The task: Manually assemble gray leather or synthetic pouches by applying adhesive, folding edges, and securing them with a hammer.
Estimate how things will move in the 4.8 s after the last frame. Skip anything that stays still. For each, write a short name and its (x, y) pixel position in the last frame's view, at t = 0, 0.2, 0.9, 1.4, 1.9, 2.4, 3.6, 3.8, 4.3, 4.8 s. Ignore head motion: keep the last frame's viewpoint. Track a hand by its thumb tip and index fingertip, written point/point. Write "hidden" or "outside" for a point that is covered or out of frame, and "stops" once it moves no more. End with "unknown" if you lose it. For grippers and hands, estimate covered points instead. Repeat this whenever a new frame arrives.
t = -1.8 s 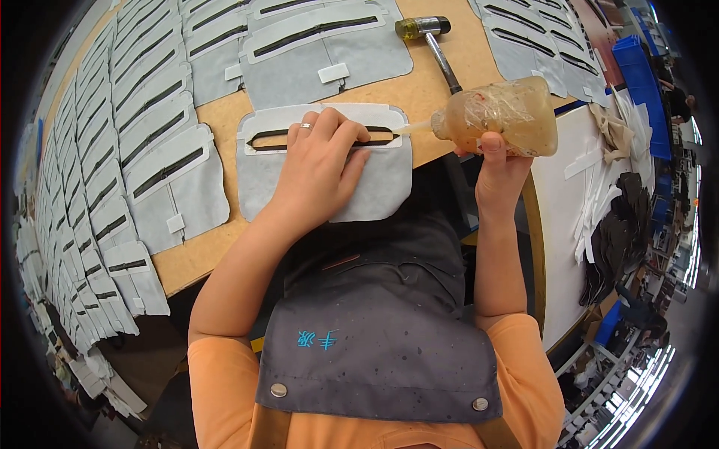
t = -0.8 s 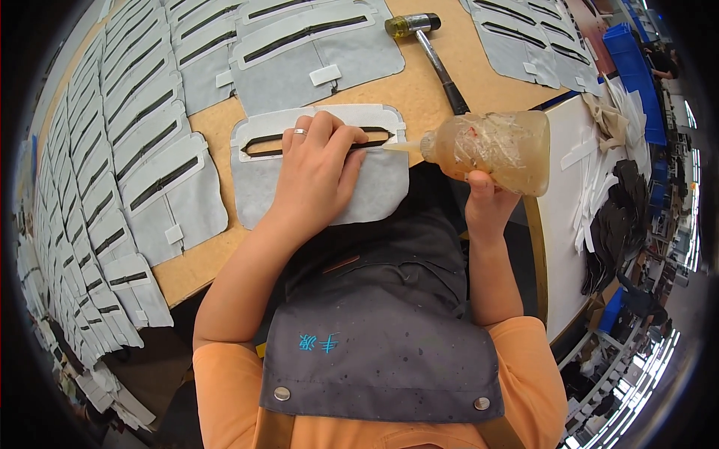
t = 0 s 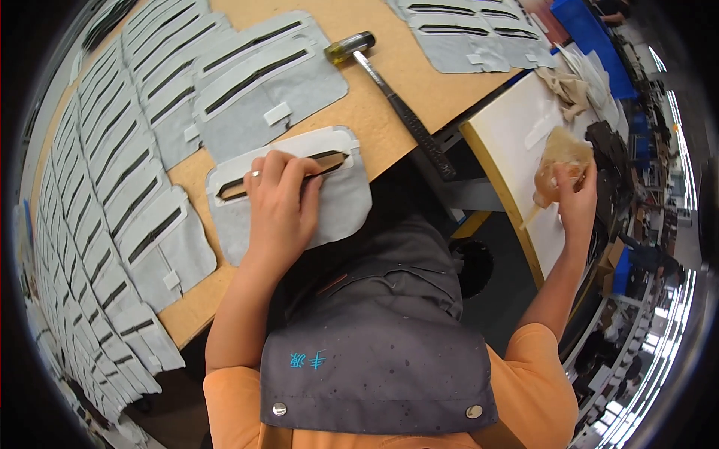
translucent glue squeeze bottle: (562, 165) (553, 183) (558, 192) stops
gray slotted pouch panel: (290, 193) (313, 181) (531, 50) (525, 46) stops
gray slotted pouch panel: (267, 99) (267, 99) (269, 91) (253, 91) (291, 206) (294, 204) (292, 211) stops
left hand: (317, 182)/(317, 173) (337, 182)/(336, 170) (269, 151)/(281, 121) (248, 177)/(259, 149) (312, 192)/(309, 173) (322, 188)/(323, 162) (232, 217)/(222, 189) (233, 221)/(223, 197) (232, 216)/(227, 201) (230, 215)/(224, 200)
right hand: (561, 161)/(567, 151) (532, 192)/(557, 172) (499, 59)/(515, 34) (372, 142)/(367, 116) (324, 149)/(323, 123) (330, 145)/(328, 136) (328, 187)/(318, 171) (280, 241)/(254, 228) (280, 239)/(251, 225) (282, 239)/(249, 231)

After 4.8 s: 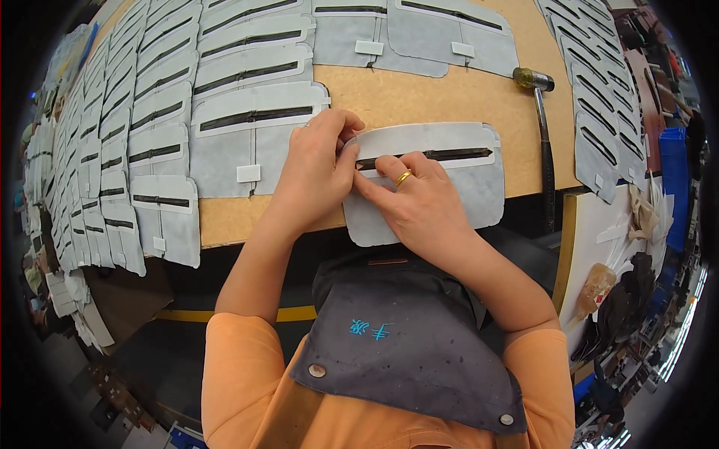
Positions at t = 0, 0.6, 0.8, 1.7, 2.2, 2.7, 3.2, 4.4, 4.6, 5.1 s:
gray slotted pouch panel: (424, 181) (420, 180) (421, 179) (415, 164) (413, 164) (416, 166) (412, 165) (419, 168) stops
left hand: (352, 146)/(356, 129) (353, 137)/(352, 120) (417, 189)/(429, 171) (441, 143)/(458, 135) (425, 150)/(449, 133) (408, 158)/(437, 145) (390, 157)/(407, 147) (375, 165)/(389, 151) (345, 178)/(357, 163) (350, 188)/(359, 177)
right hand: (388, 198)/(364, 173) (412, 168)/(387, 146) (452, 139)/(443, 116) (481, 147)/(479, 128) (468, 159)/(472, 134) (472, 157)/(465, 136) (433, 162)/(425, 149) (417, 169)/(409, 153) (419, 173)/(407, 160) (498, 136)/(496, 116)

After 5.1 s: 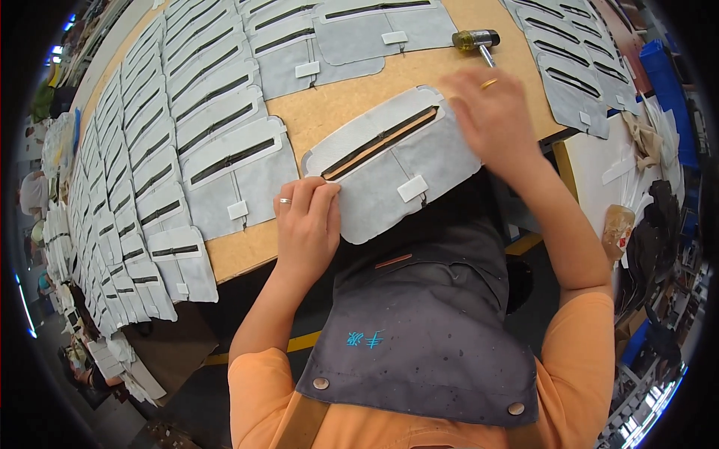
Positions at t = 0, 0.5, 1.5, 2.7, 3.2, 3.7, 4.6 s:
mallet with black handle: (492, 64) (467, 128) (512, 94) stops
gray slotted pouch panel: (391, 162) (397, 165) (397, 161) (413, 104) stops
left hand: (333, 200)/(338, 188) (392, 194)/(395, 177) (390, 135)/(387, 102) (367, 167)/(362, 150) (369, 172)/(367, 149) stops
right hand: (461, 108)/(452, 89) (489, 161)/(456, 125) (483, 118)/(479, 97) (389, 140)/(371, 121) (381, 143)/(360, 124) (380, 147)/(359, 128) (372, 139)/(354, 120)

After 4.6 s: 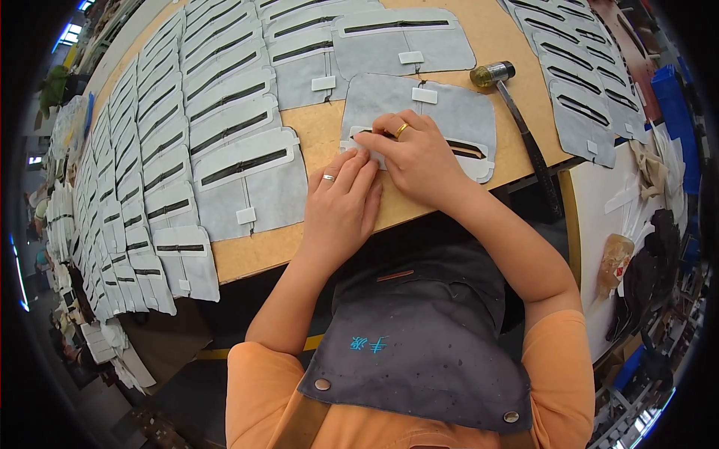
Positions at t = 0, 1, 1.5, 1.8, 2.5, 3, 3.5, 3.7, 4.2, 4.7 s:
gray slotted pouch panel: (418, 125) (412, 128) (413, 130) (417, 132) (413, 135) (413, 135) (412, 136) (415, 135) (409, 137) (408, 136)
left hand: (375, 187)/(373, 163) (440, 162)/(442, 141) (448, 160)/(462, 150) (430, 165)/(442, 148) (402, 178)/(412, 163) (398, 183)/(417, 168) (396, 183)/(417, 163) (395, 183)/(410, 163) (358, 207)/(366, 191) (405, 216)/(419, 196)
right hand: (379, 157)/(363, 137) (483, 154)/(482, 135) (482, 159)/(482, 146) (467, 165)/(469, 140) (435, 175)/(429, 158) (433, 181)/(429, 171) (463, 174)/(455, 158) (429, 179)/(422, 164) (409, 196)/(395, 189) (537, 139)/(539, 125)

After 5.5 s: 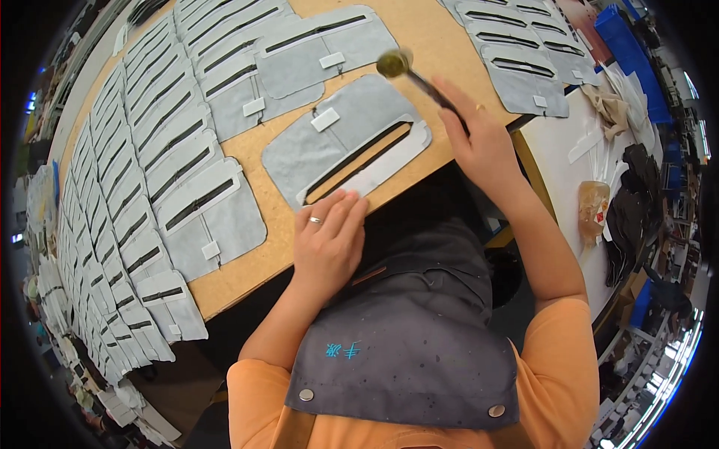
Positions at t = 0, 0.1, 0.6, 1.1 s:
translucent glue squeeze bottle: (593, 210) (593, 210) (592, 207) (522, 109)
mallet with black handle: (436, 95) (441, 82) (434, 77) (434, 77)
gray slotted pouch panel: (345, 143) (325, 152) (310, 159) (312, 160)
left hand: (352, 221)/(360, 202) (334, 222)/(336, 207) (357, 176)/(353, 159) (356, 171)/(352, 160)
right hand: (445, 123)/(433, 81) (471, 96)/(471, 58) (590, 190)/(594, 191) (563, 120)/(517, 95)

